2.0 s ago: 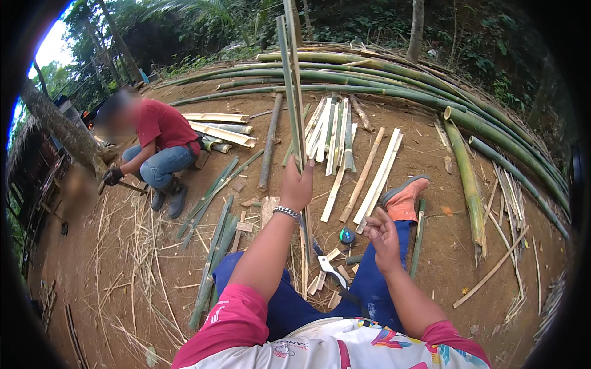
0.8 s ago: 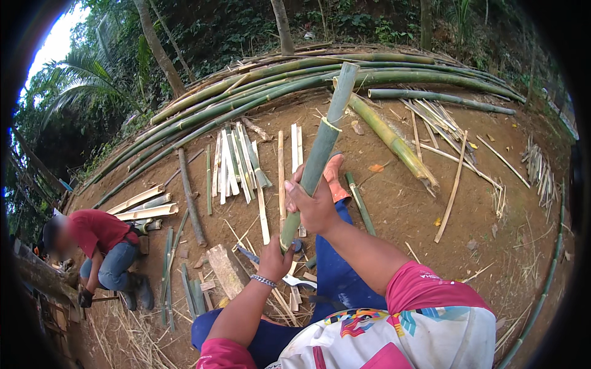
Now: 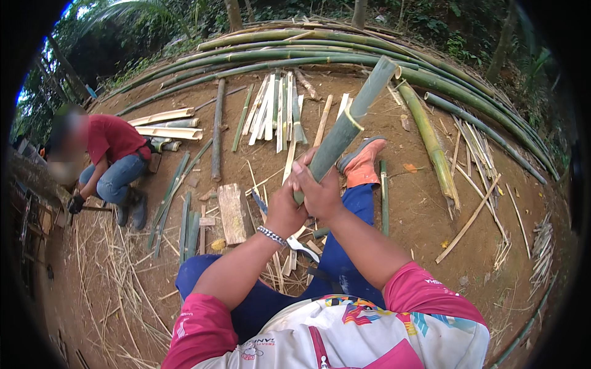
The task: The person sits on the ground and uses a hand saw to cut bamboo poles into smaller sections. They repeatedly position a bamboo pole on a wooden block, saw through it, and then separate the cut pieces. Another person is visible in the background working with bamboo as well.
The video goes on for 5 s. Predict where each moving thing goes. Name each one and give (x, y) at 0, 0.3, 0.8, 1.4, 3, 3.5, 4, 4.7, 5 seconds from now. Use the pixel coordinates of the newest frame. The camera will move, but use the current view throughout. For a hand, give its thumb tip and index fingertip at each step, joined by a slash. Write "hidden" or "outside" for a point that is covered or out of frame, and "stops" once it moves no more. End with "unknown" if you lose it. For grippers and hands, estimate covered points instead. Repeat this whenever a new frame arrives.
shorter green bamboo slat: (319, 166) (219, 139) (201, 226) (218, 264) (219, 256) (220, 257) (220, 256) (218, 263) (216, 261)
wide green bamboo slat: (330, 153) (221, 125) (207, 215) (224, 251) (224, 246) (224, 246) (224, 246) (223, 253) (222, 251)
hand saw with white and grey handle: (292, 242) (292, 242) (295, 241) (302, 242) (248, 205) (238, 202) (241, 202) (241, 212) (242, 212)
left hand: (307, 196)/(302, 179) (231, 147)/(220, 147) (201, 235)/(197, 231) (225, 255)/(220, 252) (226, 253)/(220, 250) (225, 252)/(220, 250) (224, 252)/(219, 250) (224, 260)/(218, 256) (225, 256)/(217, 249)
right hand: (294, 164)/(303, 162) (276, 159)/(289, 126) (311, 262)/(314, 249) (322, 263)/(323, 249) (271, 210)/(278, 211) (263, 210)/(273, 210) (264, 210)/(274, 211) (261, 222)/(267, 222) (262, 221)/(269, 221)

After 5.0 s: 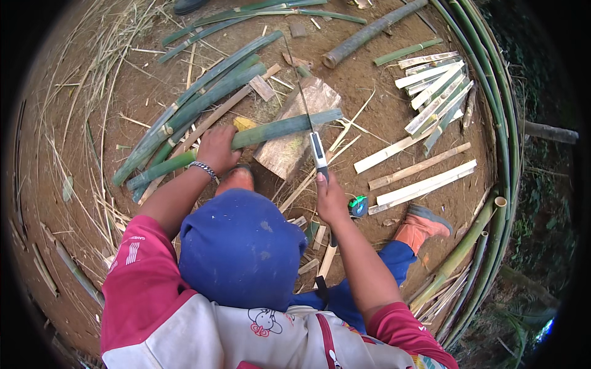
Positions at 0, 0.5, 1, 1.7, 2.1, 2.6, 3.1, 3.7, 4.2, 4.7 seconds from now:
hand saw with white and grey handle: (315, 141) (321, 159) (317, 146) (334, 208) (333, 210) (335, 209) (335, 208) (333, 203) (334, 201) (328, 199)
left hand: (236, 149)/(235, 132) (251, 143)/(245, 136) (250, 140)/(244, 133) (254, 142)/(246, 135) (251, 141)/(245, 133) stops
right hand: (320, 175)/(322, 175) (327, 197)/(329, 196) (325, 188)/(328, 190) (335, 232)/(336, 228) (332, 231)/(334, 226) (335, 231)/(338, 229) (335, 230)/(337, 228) (333, 229)/(336, 227) (333, 226)/(335, 225) (328, 225)/(331, 223)

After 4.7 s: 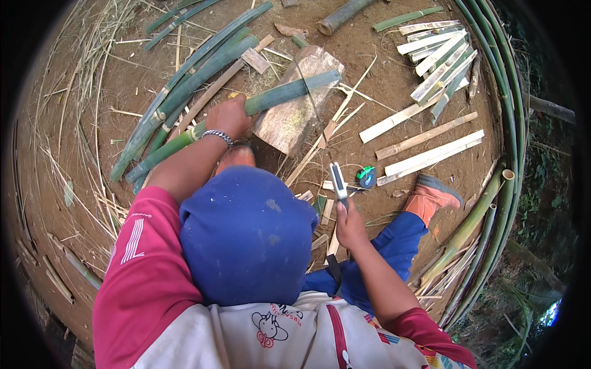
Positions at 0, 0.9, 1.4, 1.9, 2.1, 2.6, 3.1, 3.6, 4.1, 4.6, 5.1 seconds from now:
wide green bamboo slat: (235, 113) (238, 112) (236, 114) (237, 113) (236, 112) (238, 111) (238, 109) (236, 111) (238, 111) (229, 116) (223, 120)
hand saw with white and grey handle: (335, 172) (341, 192) (342, 196) (340, 188) (319, 113) (319, 108) (315, 93) (312, 82) (336, 138) (329, 140) (350, 194)
right hand: (337, 199)/(339, 197) (341, 211)/(343, 206) (341, 215)/(343, 211) (338, 207)/(341, 202) (328, 156)/(331, 157) (328, 151)/(331, 154) (324, 135)/(326, 142) (322, 127)/(325, 136) (339, 175)/(339, 176) (332, 167)/(333, 169) (348, 218)/(344, 219)

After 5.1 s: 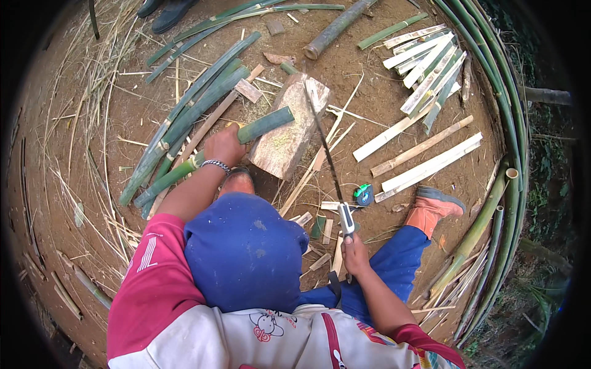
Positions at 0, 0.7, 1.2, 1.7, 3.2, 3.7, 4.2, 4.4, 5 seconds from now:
shorter green bamboo slat: (217, 149) (183, 115) (136, 98) (138, 97) (130, 102) (124, 109) (144, 119) (144, 125) (141, 129)
wide green bamboo slat: (220, 150) (189, 118) (197, 118) (197, 118) hidden hidden hidden hidden hidden
hand saw with white and grey handle: (344, 211) (350, 196) (328, 204) stops
left hand: (240, 143)/(236, 135) (202, 117)/(189, 103) (156, 91)/(142, 80) (118, 57)/(119, 40) (172, 95)/(167, 85) (169, 97)/(166, 87) (159, 102)/(159, 92) (152, 99)/(154, 89) (136, 101)/(139, 90)
right hand: (345, 235)/(343, 236) (346, 221)/(340, 225) (324, 234)/(337, 227) (329, 223)/(342, 217) unknown

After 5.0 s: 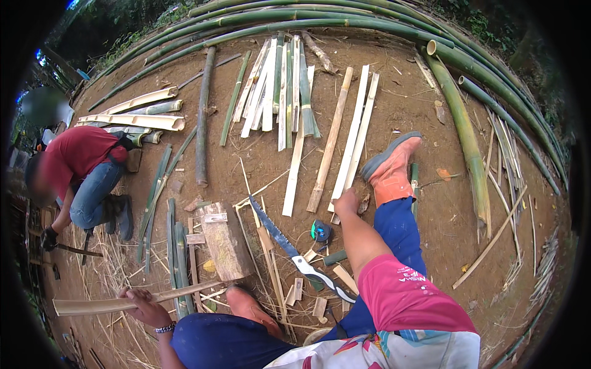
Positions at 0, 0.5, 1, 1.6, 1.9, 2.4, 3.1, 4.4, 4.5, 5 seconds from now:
shorter green bamboo slat: (139, 302) (141, 295) (68, 271) (149, 265) (161, 260) (161, 258) (165, 273) (181, 248) (182, 246) (146, 269)
long narrow green bamboo slat: (352, 134) (352, 133) (357, 107) (248, 123) (192, 189) (168, 201) (178, 219) (202, 175) (203, 174) (157, 190)
left hand: (127, 292)/(127, 287) (153, 283)/(153, 279) (65, 265)/(82, 251) (115, 262)/(135, 214) (134, 254)/(153, 215) (126, 255)/(149, 218) (130, 251)/(144, 221) (155, 317)/(140, 254) (159, 312)/(141, 253) (132, 255)/(125, 223)
right hand: (336, 200)/(349, 192) (354, 197)/(364, 187) (358, 243)/(375, 223) (327, 332)/(327, 308) (315, 342)/(310, 322) (305, 341)/(297, 323) (297, 344)/(289, 324) (326, 270)/(274, 259) (326, 270)/(275, 259) (319, 287)/(287, 283)

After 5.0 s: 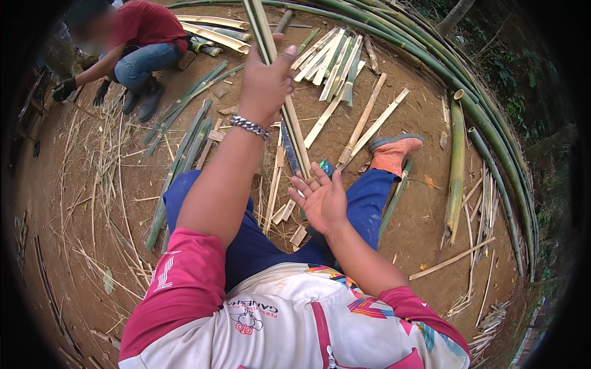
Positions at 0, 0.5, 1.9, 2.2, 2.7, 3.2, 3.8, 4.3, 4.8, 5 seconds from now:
shorter green bamboo slat: (272, 69) (271, 91) (355, 97) (415, 124) (431, 129) (431, 137) (428, 144) (419, 149) (382, 128) (340, 100)
long narrow green bamboo slat: (274, 54) (272, 73) (380, 81) (439, 119) (449, 129) (448, 134) (447, 140) (440, 139) (405, 105) (351, 76)
left hand: (295, 48)/(283, 41) (284, 62)/(281, 62) (342, 146)/(338, 122) (347, 175)/(349, 152) (350, 182)/(354, 163) (349, 188)/(352, 166) (347, 199)/(348, 173) (383, 166)/(376, 119) (423, 139)/(402, 135) (389, 86)/(368, 97)
right hand: (339, 169)/(311, 166) (299, 198)/(309, 184) (375, 132)/(373, 110) (448, 102)/(439, 89) (435, 119)/(439, 121) (434, 131)/(438, 130) (428, 141)/(436, 138) (395, 152)/(405, 147) (329, 167)/(336, 138) (308, 149)/(329, 113)

